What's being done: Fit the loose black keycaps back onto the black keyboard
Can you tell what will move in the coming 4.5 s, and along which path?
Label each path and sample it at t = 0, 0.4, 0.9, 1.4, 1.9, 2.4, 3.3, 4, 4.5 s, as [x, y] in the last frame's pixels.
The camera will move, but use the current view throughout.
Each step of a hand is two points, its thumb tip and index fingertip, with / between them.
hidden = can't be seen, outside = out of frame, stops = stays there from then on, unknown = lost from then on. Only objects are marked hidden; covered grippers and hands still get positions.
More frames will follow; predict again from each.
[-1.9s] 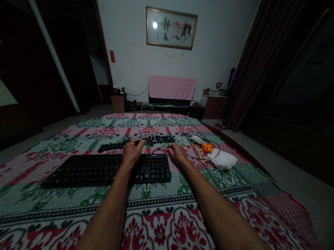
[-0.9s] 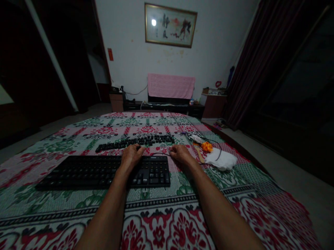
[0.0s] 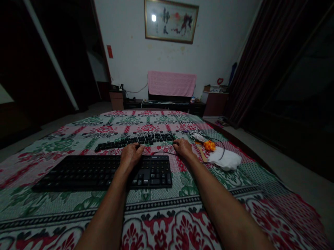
keycap puller with dark handle: [137, 147] [138, 147] [138, 147] [138, 147] [147, 147] [153, 154] [152, 157] stops
left hand: [143, 146]/[141, 149] [143, 146]/[141, 148] [143, 146]/[141, 149] [144, 146]/[142, 148] [154, 152]/[152, 157] [158, 158]/[157, 161] [156, 160]/[156, 165] [156, 159]/[156, 166] [156, 159]/[155, 162]
right hand: [176, 145]/[174, 144] [176, 144]/[174, 143] [176, 144]/[175, 141] [176, 144]/[175, 140] [163, 152]/[159, 152] [162, 154]/[159, 154] stops

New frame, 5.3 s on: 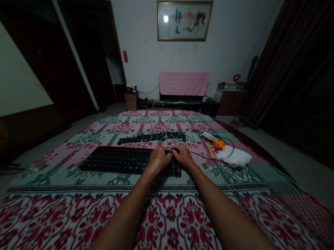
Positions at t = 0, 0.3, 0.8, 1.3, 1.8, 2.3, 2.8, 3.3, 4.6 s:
keycap puller with dark handle: [167, 151] [167, 151] [164, 150] [167, 151] [167, 151] [160, 146] [156, 143] [159, 143] [153, 142]
black keycap: hidden hidden hidden hidden hidden hidden hidden [167, 146] [181, 140]
left hand: [170, 153]/[168, 155] [170, 153]/[167, 155] [167, 152]/[166, 156] [171, 152]/[167, 153] [170, 153]/[167, 154] [164, 148]/[164, 152] [160, 144]/[160, 148] [164, 142]/[164, 142] [159, 140]/[158, 141]
right hand: [173, 150]/[170, 149] [173, 150]/[170, 149] [173, 150]/[170, 149] [173, 150]/[170, 149] [173, 150]/[170, 149] [173, 151]/[169, 150] [166, 154]/[163, 152] [169, 149]/[165, 145] [182, 140]/[182, 139]

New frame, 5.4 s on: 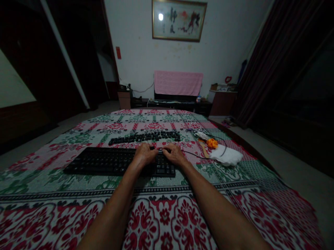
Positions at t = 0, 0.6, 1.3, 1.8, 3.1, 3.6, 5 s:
keycap puller with dark handle: [152, 147] [160, 150] [159, 151] [151, 148] [153, 144] [145, 142] [145, 143]
black keycap: hidden hidden hidden hidden [161, 145] [165, 143] [174, 139]
left hand: [156, 151]/[156, 154] [161, 153]/[159, 153] [159, 153]/[158, 155] [155, 152]/[156, 156] [159, 142]/[158, 142] [153, 140]/[151, 140] [152, 141]/[151, 141]
right hand: [164, 150]/[161, 150] [164, 151]/[161, 150] [162, 152]/[159, 151] [162, 152]/[158, 152] [159, 147]/[159, 146] [166, 145]/[164, 141] [174, 140]/[173, 139]

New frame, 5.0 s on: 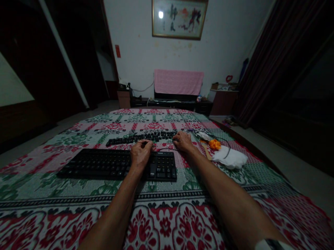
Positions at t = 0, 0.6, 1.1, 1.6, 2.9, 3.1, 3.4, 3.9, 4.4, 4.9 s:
keycap puller with dark handle: [144, 144] [144, 144] [141, 148] [139, 150] [129, 145] [125, 145] [129, 147] [130, 148] [133, 149] [133, 150]
left hand: [151, 142]/[150, 142] [152, 143]/[151, 143] [149, 151]/[148, 151] [147, 154]/[146, 154] [137, 147]/[134, 148] [133, 147]/[131, 149] [135, 150]/[133, 151] [135, 151]/[135, 152] [136, 152]/[136, 154] [135, 153]/[135, 155]
right hand: [175, 141]/[173, 140] [174, 142]/[174, 137] [166, 156]/[160, 155] [166, 156]/[158, 153] [171, 149]/[165, 149] stops

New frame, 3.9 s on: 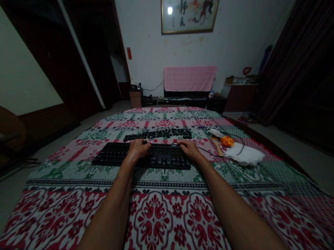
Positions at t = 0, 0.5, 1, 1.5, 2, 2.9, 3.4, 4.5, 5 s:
keycap puller with dark handle: [145, 142] [147, 144] [147, 145] [147, 144] [147, 144] [143, 139] [143, 136] [140, 137] [139, 137]
black keycap: hidden hidden hidden hidden hidden [151, 147] [156, 145] [179, 138] [181, 134]
left hand: [149, 146]/[148, 146] [150, 146]/[150, 148] [149, 147]/[149, 149] [148, 146]/[149, 147] [148, 146]/[149, 147] [149, 142]/[149, 142] [150, 136]/[149, 136] [147, 137]/[146, 137] [146, 136]/[146, 137]
right hand: [182, 146]/[176, 145] [182, 146]/[176, 145] [180, 145]/[175, 144] [159, 167]/[158, 145] [158, 171]/[157, 146] [152, 152]/[151, 151] [157, 149]/[155, 148] [180, 139]/[179, 136] [182, 134]/[181, 133]

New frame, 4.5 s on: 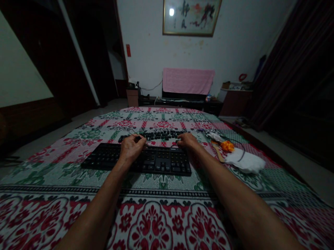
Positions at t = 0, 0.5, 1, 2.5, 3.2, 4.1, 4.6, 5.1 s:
black keycap: hidden hidden hidden hidden [149, 148] [158, 142] [154, 144] [154, 145]
left hand: [145, 139]/[144, 139] [144, 138]/[144, 139] [140, 139]/[138, 140] [139, 145]/[139, 148] [149, 140]/[146, 140] [145, 137]/[145, 137] [149, 140]/[148, 139] [149, 140]/[148, 139]
right hand: [179, 142]/[178, 138] [182, 137]/[180, 135] [181, 140]/[180, 138] [156, 152]/[156, 147] [152, 151]/[150, 153] [158, 145]/[155, 142] [156, 147]/[153, 144] [156, 148]/[152, 144]

